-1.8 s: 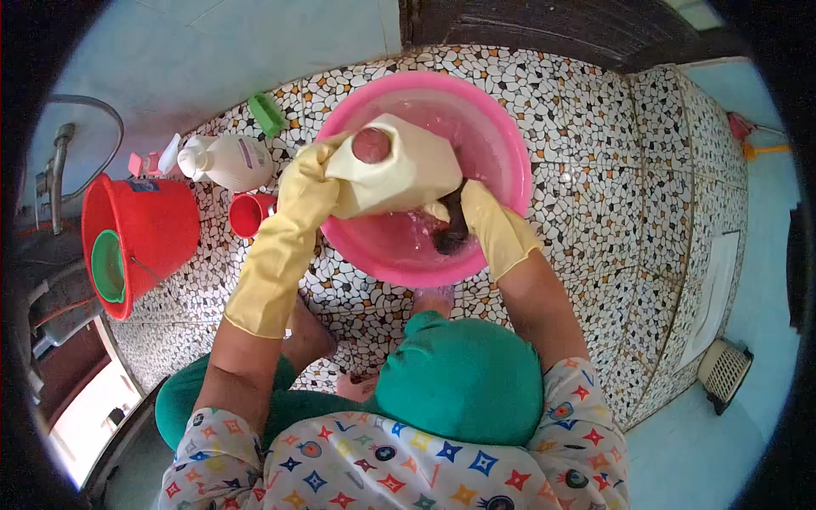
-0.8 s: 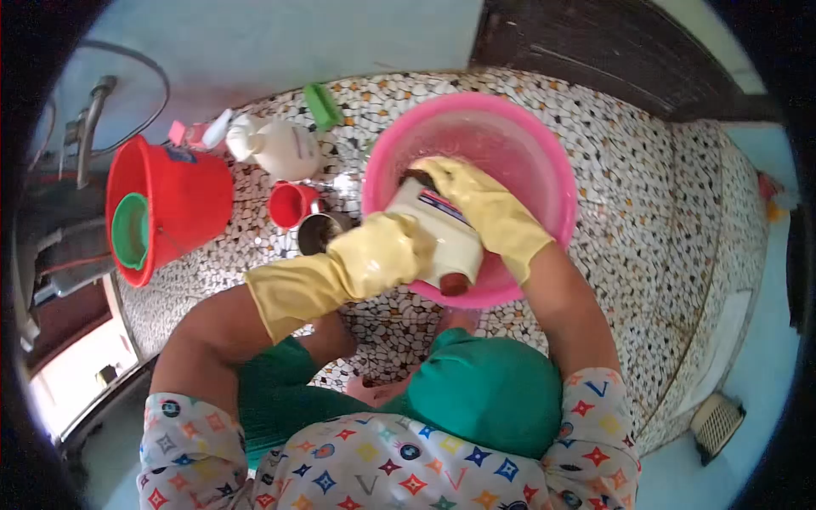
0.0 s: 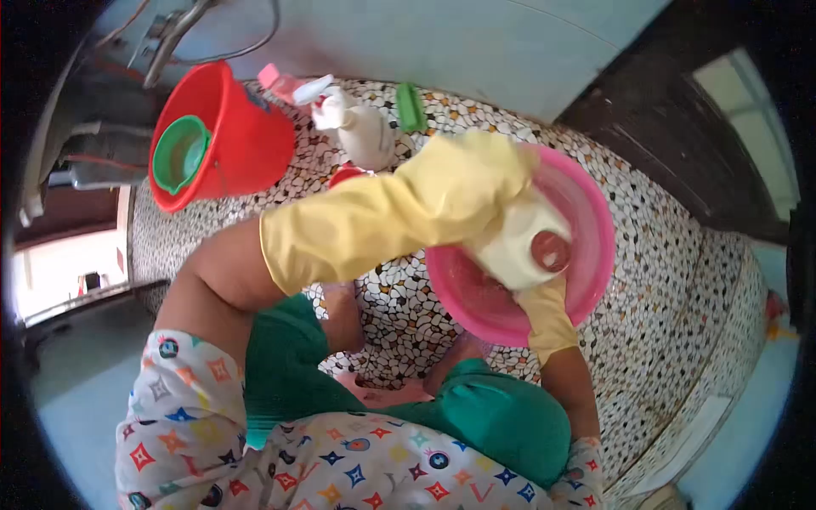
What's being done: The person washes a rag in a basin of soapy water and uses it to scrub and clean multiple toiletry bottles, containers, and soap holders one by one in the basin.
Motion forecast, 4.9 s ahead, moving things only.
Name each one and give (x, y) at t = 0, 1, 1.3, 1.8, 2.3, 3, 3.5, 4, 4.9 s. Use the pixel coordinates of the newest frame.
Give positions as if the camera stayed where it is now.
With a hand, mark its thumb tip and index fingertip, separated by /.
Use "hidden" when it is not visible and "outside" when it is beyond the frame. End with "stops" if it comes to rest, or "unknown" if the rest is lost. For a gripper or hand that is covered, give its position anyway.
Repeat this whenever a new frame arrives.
cream plastic jug with red cap: (520, 240) (463, 103) (453, 105) stops
dark brown rag: (495, 280) (507, 271) (503, 270) (502, 266) (501, 266) (502, 269) (522, 255) (533, 264) (525, 259)
green soap box base: hidden (443, 151) (443, 151) (463, 150) (426, 164) (527, 236) (520, 235) (528, 249) (517, 245)
clear plastic soap box lid: hidden (442, 149) (442, 149) (462, 149) (430, 170) (524, 229) (521, 233) (529, 249) (519, 246)
left hand: (488, 210)/(521, 178) (447, 80)/(448, 66) (441, 180)/(447, 166) (460, 177)/(451, 146) (418, 160)/(425, 163) (513, 248)/(494, 207) (510, 254)/(500, 216) (505, 272)/(507, 220) (494, 269)/(495, 228)
right hand: (511, 275)/(524, 241) (514, 281)/(525, 252) (513, 278)/(524, 246) (516, 276)/(523, 251) (511, 281)/(524, 249) (509, 291)/(520, 250) (514, 260)/(524, 236) (540, 243)/(546, 230) (542, 246)/(544, 233)

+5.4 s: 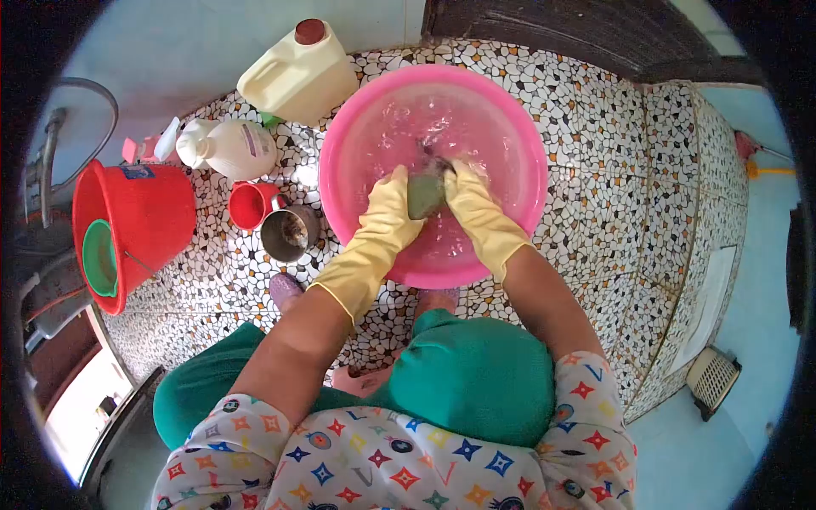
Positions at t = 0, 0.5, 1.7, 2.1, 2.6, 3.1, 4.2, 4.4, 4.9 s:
dark brown rag: (439, 164) (453, 177) (453, 162) (390, 177) (443, 166) (411, 181) (435, 178) (455, 166) (466, 191)
green soap box base: (425, 195) (424, 211) (422, 189) (425, 191) (428, 194) (437, 175) (428, 196) (426, 200) (417, 185)
clear plastic soap box lid: (426, 195) (424, 216) (427, 198) (430, 200) (432, 203) hidden hidden (428, 208) (424, 192)
left hand: (427, 214)/(409, 168) (424, 199)/(392, 180) (428, 216)/(404, 196) (410, 191)/(405, 189) (423, 212)/(414, 205) (407, 181)/(415, 177) (426, 203)/(424, 189) (432, 215)/(422, 196) (423, 203)/(406, 181)
right hand: (445, 169)/(448, 155) (459, 171)/(454, 160) (445, 173)/(447, 155) (396, 201)/(392, 176) (457, 169)/(461, 163) (397, 203)/(400, 182) (410, 199)/(405, 178) (440, 169)/(439, 158) (465, 177)/(464, 160)

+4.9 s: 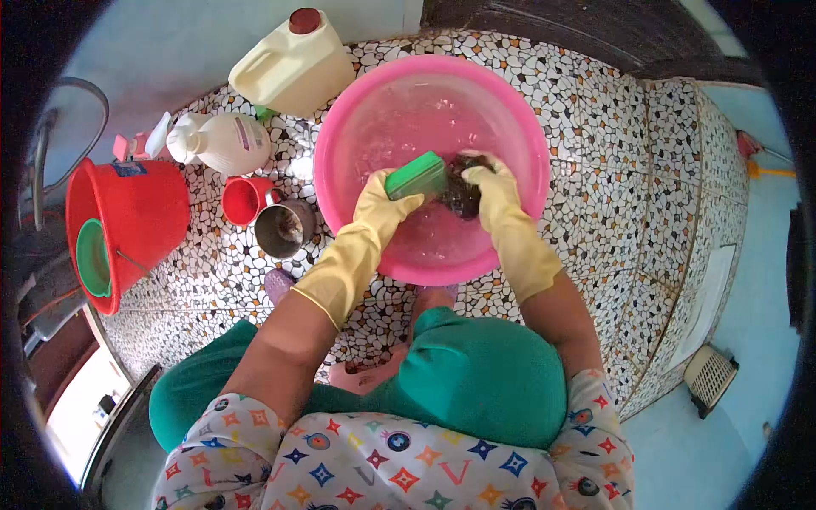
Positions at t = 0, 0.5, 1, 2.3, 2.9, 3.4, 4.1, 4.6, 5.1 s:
dark brown rag: (465, 185) (442, 167) (440, 221) (419, 166) (413, 177) (442, 189) (428, 173) (453, 199) (444, 176)
green soap box base: (416, 178) (428, 195) (416, 181) (414, 201) (409, 197) (427, 200) (410, 198) (424, 191) (414, 189)
clear plastic soap box lid: (422, 186) (432, 202) (418, 183) (418, 202) (420, 212) (433, 204) (430, 201) (427, 198) (418, 198)
left hand: (422, 197)/(404, 175) (434, 206)/(417, 186) (423, 178)/(408, 169) (430, 198)/(427, 180) (426, 195)/(421, 177) (432, 217)/(426, 191) (425, 211)/(418, 185) (436, 206)/(422, 181) (429, 208)/(418, 178)
right hand: (465, 171)/(464, 153) (455, 153)/(442, 161) (457, 174)/(449, 175) (430, 158)/(422, 153) (423, 167)/(416, 151) (446, 167)/(445, 171) (416, 177)/(419, 152) (444, 170)/(450, 166) (448, 162)/(442, 146)

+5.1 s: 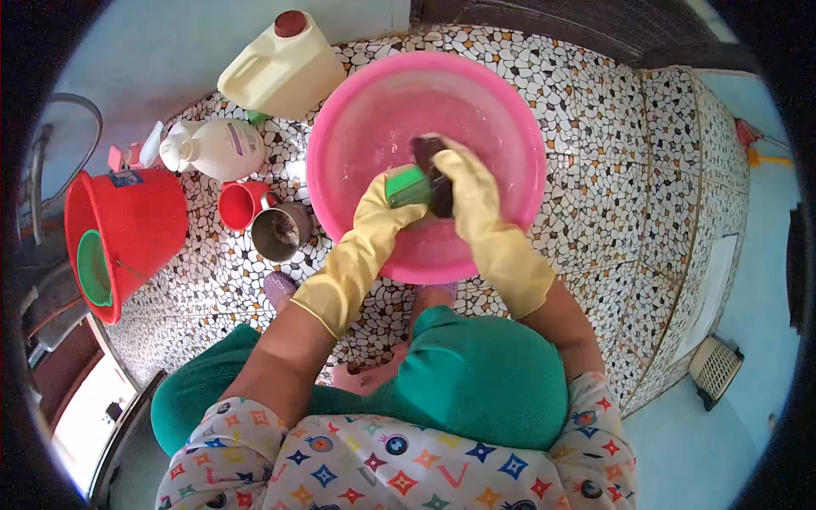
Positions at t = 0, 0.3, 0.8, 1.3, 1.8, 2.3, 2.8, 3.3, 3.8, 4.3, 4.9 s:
dark brown rag: (435, 173) (402, 180) (455, 180) (416, 164) (458, 162) (479, 159) (479, 159) (479, 159) (479, 159) (470, 175) (452, 171)
green soap box base: (408, 187) (393, 196) (416, 192) (393, 185) (406, 171) (409, 179) (403, 191) (392, 179) (397, 187) (397, 181) (394, 189)
clear plastic soap box lid: (412, 196) (415, 196) (421, 195) (399, 187) (406, 173) (413, 168) (419, 171) (427, 160) (437, 183) (424, 168) (392, 135)
left hand: (423, 207)/(411, 176) (420, 211)/(409, 182) (405, 178)/(398, 177) (393, 178)/(393, 176) (392, 172)/(400, 161) (397, 172)/(399, 152) (392, 167)/(403, 152) (375, 159)/(391, 153) (387, 175)/(374, 170) (387, 176)/(382, 152) (374, 171)/(368, 175)
right hand: (441, 159)/(434, 143) (403, 168)/(402, 161) (458, 157)/(465, 154) (419, 158)/(416, 143) (458, 160)/(463, 123) (402, 201)/(409, 158) (435, 167)/(409, 170) (444, 150)/(421, 155) (447, 165)/(443, 160) (483, 135)/(477, 115) (451, 175)/(456, 160)

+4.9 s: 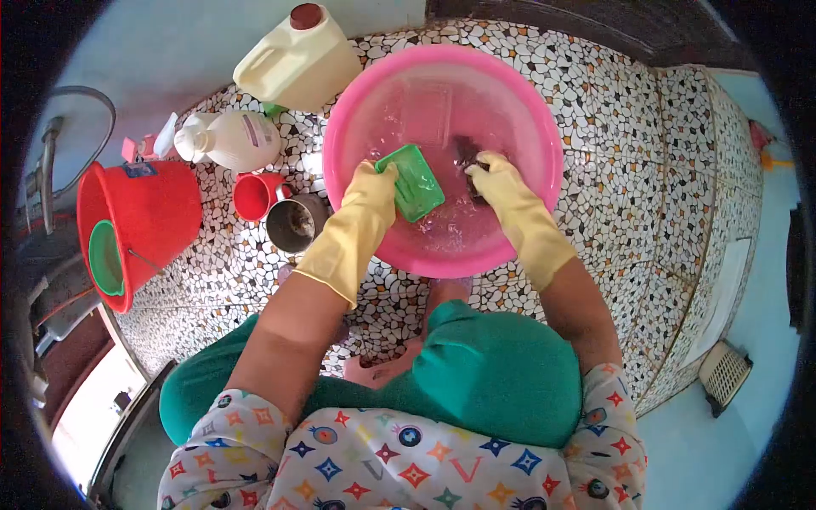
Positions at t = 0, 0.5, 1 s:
dark brown rag: (469, 164) (410, 162) (408, 183)
green soap box base: (411, 182) (396, 185) (426, 213)
left hand: (391, 164)/(385, 168) (404, 181)/(400, 174) (405, 188)/(406, 183)
right hand: (468, 169)/(473, 154) (422, 190)/(410, 176) (426, 191)/(431, 197)

